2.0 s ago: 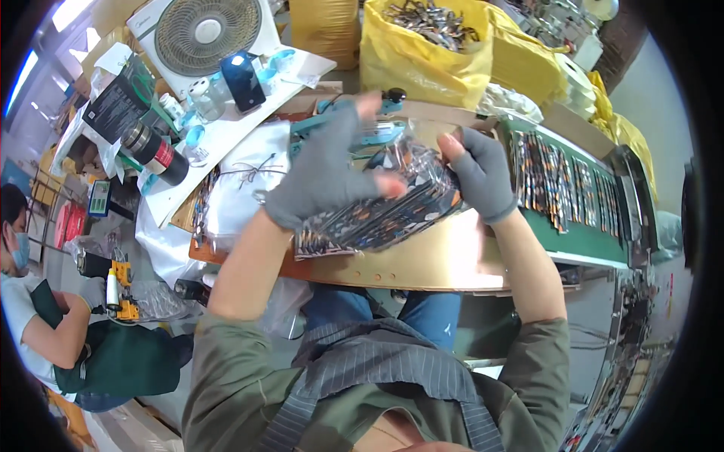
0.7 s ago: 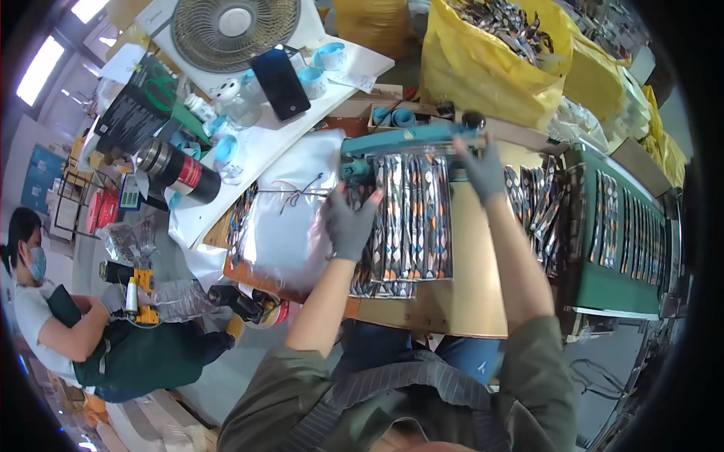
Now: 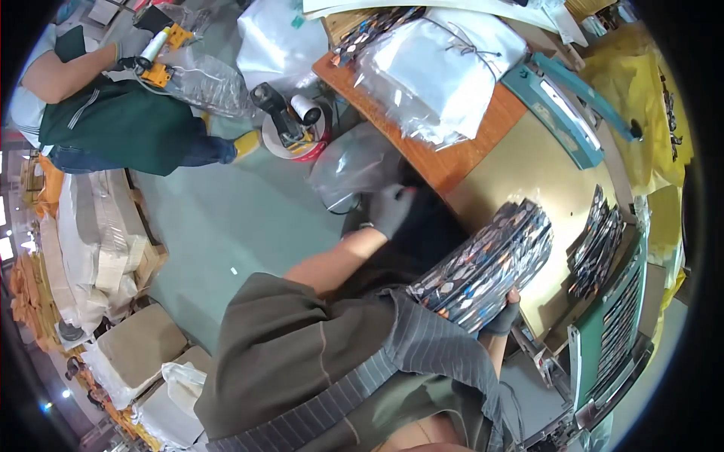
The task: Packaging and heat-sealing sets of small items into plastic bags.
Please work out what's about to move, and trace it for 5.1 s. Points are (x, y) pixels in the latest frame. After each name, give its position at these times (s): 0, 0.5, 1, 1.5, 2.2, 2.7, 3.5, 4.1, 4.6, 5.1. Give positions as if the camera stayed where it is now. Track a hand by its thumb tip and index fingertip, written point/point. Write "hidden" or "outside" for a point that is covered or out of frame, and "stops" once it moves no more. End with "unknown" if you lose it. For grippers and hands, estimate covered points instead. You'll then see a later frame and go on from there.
clear pack of patterned sachets: (484, 269) (485, 262) (402, 225) (429, 156) (502, 66) (609, 101) (404, 152) (332, 177) stops
clear pack of patterned sachets: (489, 280) (489, 260) (385, 264) (379, 410) hidden hidden hidden hidden hidden hidden
large translucent plastic bag: (353, 167) (342, 169) (286, 206) (245, 201) (515, 289) (536, 349) (320, 224) (281, 188) (315, 176) (315, 176)
bundle of patterned sachets: (595, 246) (595, 246) (595, 246) (595, 246) (595, 246) (595, 246) (595, 246) (595, 246) (595, 246) (583, 254)
left hand: (421, 193)/(412, 194) (360, 154)/(354, 156) (326, 215)/(328, 204) (297, 314)/(309, 293) (474, 446)/(497, 435) (443, 443)/(454, 449) (293, 221)/(290, 210) (249, 125)/(241, 123) (235, 126)/(221, 108) (554, 210)/(550, 186)
right hand: (515, 290)/(499, 267) (503, 281)/(496, 263) (359, 219)/(363, 195) (501, 195)/(460, 147) (538, 174)/(528, 129) (583, 204)/(577, 144) (345, 216)/(343, 184) (349, 225)/(345, 219) (445, 198)/(470, 157) (604, 243)/(615, 252)

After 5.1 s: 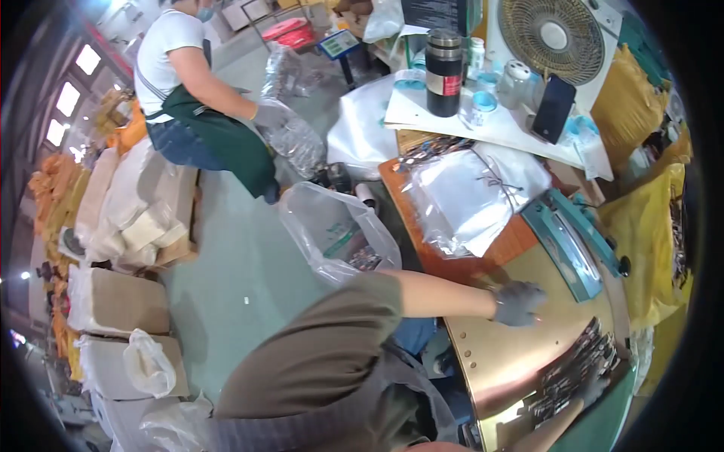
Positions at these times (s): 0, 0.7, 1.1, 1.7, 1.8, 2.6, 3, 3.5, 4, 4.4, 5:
teal heat sealer: (571, 243) (571, 243) (571, 243) (571, 243) (571, 243) (571, 243) (571, 243) (571, 243) (571, 243) (571, 243) (560, 223)
bundle of patterned sachets: (571, 373) (581, 310) (542, 322) (457, 352) (455, 352) (448, 380) (459, 363) (576, 316) (564, 335) (528, 294) (540, 266)
small clear plastic bag: hidden hidden hidden (447, 206) (450, 208) (505, 299) (472, 338) (579, 307) (561, 328) (530, 292) (538, 267)
left hand: (535, 319)/(538, 298) (574, 337)/(586, 289) (537, 356)/(558, 321) (449, 191)/(442, 182) (457, 187)/(450, 181) (539, 358)/(524, 346) (444, 382)/(435, 366) (592, 247)/(590, 242) (589, 309)/(589, 307) (537, 292)/(539, 280) (541, 259)/(534, 258)
right hand: (596, 361)/(607, 370) (584, 334)/(581, 318) (565, 327)/(590, 309) (508, 314)/(514, 282) (503, 312)/(509, 275) (520, 325)/(519, 302) (462, 378)/(464, 377) (619, 331)/(618, 330) (609, 343)/(628, 326) (595, 265)/(599, 272) (604, 246)/(603, 257)

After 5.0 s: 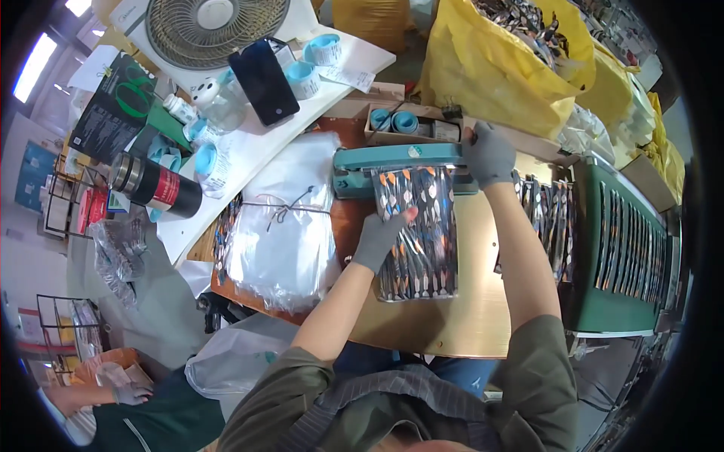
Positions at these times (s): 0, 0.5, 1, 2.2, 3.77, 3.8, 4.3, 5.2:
bundle of patterned sachets: (415, 232) (412, 244) (412, 312) stops
small clear plastic bag: (415, 232) (411, 242) (412, 312) stops
bundle of patterned sachets: (543, 224) (543, 224) (543, 224) (536, 231) (522, 252) (520, 257) (447, 388) (461, 371)
small clear plastic bag: hidden hidden (294, 265) (418, 260) (448, 238) (442, 238) (457, 295) (468, 363)
left hand: (413, 216)/(408, 214) (407, 235)/(406, 229) (342, 265)/(332, 259) (448, 283)/(454, 258) (499, 303)/(501, 225) (497, 308)/(496, 226) (443, 362)/(474, 321) (457, 380)/(440, 380)
right hand: (468, 132)/(477, 140) (463, 166)/(480, 143) (437, 296)/(451, 277) (537, 229)/(574, 204) (509, 306)/(531, 233) (506, 312)/(533, 236) (453, 352)/(451, 310) (471, 360)/(478, 350)

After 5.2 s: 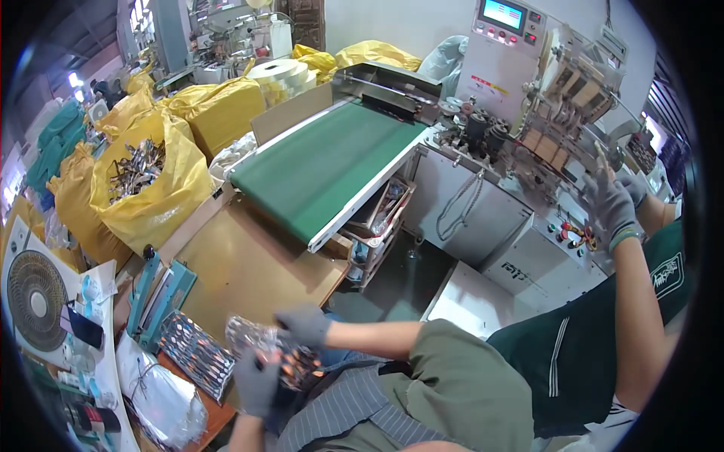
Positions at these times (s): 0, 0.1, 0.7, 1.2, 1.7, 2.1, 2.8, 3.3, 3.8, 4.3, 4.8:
bundle of patterned sachets: (196, 354) (196, 354) (196, 354) (196, 354) (196, 354) (196, 354) (212, 384) outside hidden hidden hidden
small clear plastic bag: (196, 354) (196, 354) (196, 354) (196, 354) (196, 354) (196, 354) (212, 384) outside hidden hidden hidden
bundle of patterned sachets: (277, 350) (255, 347) (214, 273) (186, 326) (194, 329) (191, 328) (207, 390) outside outside hidden hidden
small clear plastic bag: (262, 342) (251, 344) (211, 269) (183, 322) (192, 328) (191, 328) (207, 390) outside outside hidden hidden
left hand: (273, 356)/(266, 367) (227, 321)/(222, 326) (169, 273)/(172, 273) (157, 305)/(143, 286) (175, 321)/(178, 320) (179, 338)/(170, 343) (189, 388)/(182, 383) outside outside unknown
right hand: (273, 339)/(278, 330) (240, 314)/(244, 305) (233, 217)/(233, 215) (168, 270)/(184, 276) (128, 258)/(133, 246) (163, 255)/(171, 253) (212, 363)/(206, 368) outside outside (180, 449)/(163, 446) (266, 336)/(255, 320)

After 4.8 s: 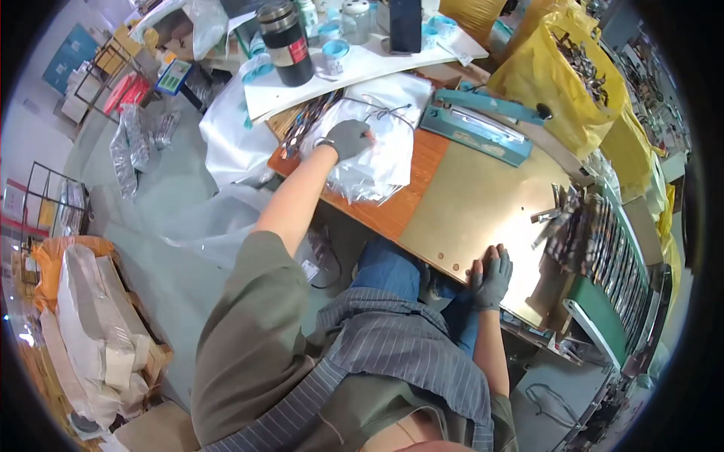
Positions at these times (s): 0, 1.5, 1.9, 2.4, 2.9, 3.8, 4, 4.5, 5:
bundle of patterned sachets: (571, 226) (550, 221) (524, 210) (518, 213) (514, 213) (520, 218) (530, 215) (518, 215) (506, 213)
small clear plastic bag: (368, 158) (455, 165) (468, 164) (464, 163) (455, 168) (465, 186) (467, 187) (486, 188) (466, 189)
left hand: (375, 142)/(366, 137) (476, 182)/(477, 172) (501, 198)/(496, 180) (503, 202)/(496, 184) (491, 210)/(489, 192) (503, 228)/(496, 193) (511, 224)/(500, 191) (535, 197)/(520, 199) (517, 210)/(507, 198)
right hand: (482, 260)/(496, 246) (558, 205)/(581, 211) (547, 206)/(550, 207) (505, 278)/(522, 274) (504, 277)/(521, 272) (615, 270)/(620, 282) (577, 235)/(597, 233) (527, 201)/(520, 200) (518, 210)/(523, 210)

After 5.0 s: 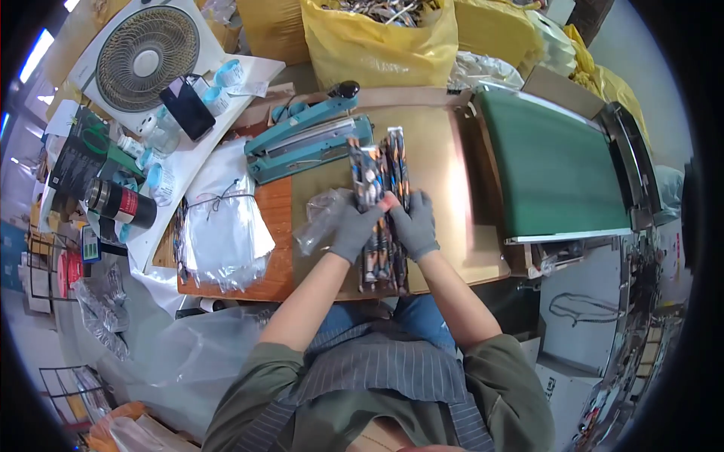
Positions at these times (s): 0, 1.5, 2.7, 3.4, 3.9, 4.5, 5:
teal heat sealer: (308, 141) (308, 141) (308, 141) (308, 141) (308, 141) (289, 142) (308, 146)
bundle of patterned sachets: (381, 209) (376, 301) (380, 198) (383, 224) (355, 232) (332, 212) (325, 205)
small clear plastic bag: (322, 220) (310, 235) (383, 197) (384, 226) (351, 237) (332, 210) (325, 205)
left hand: (385, 203)/(373, 194) (339, 242)/(347, 226) (360, 169)/(349, 165) (336, 184)/(337, 179) (348, 210)/(350, 197) (324, 188)/(324, 187) (295, 180)/(297, 178)
right hand: (387, 200)/(399, 190) (357, 239)/(336, 230) (416, 164)/(417, 158) (448, 170)/(446, 168) (382, 207)/(401, 176) (323, 78)/(342, 78) (352, 108)/(353, 106)

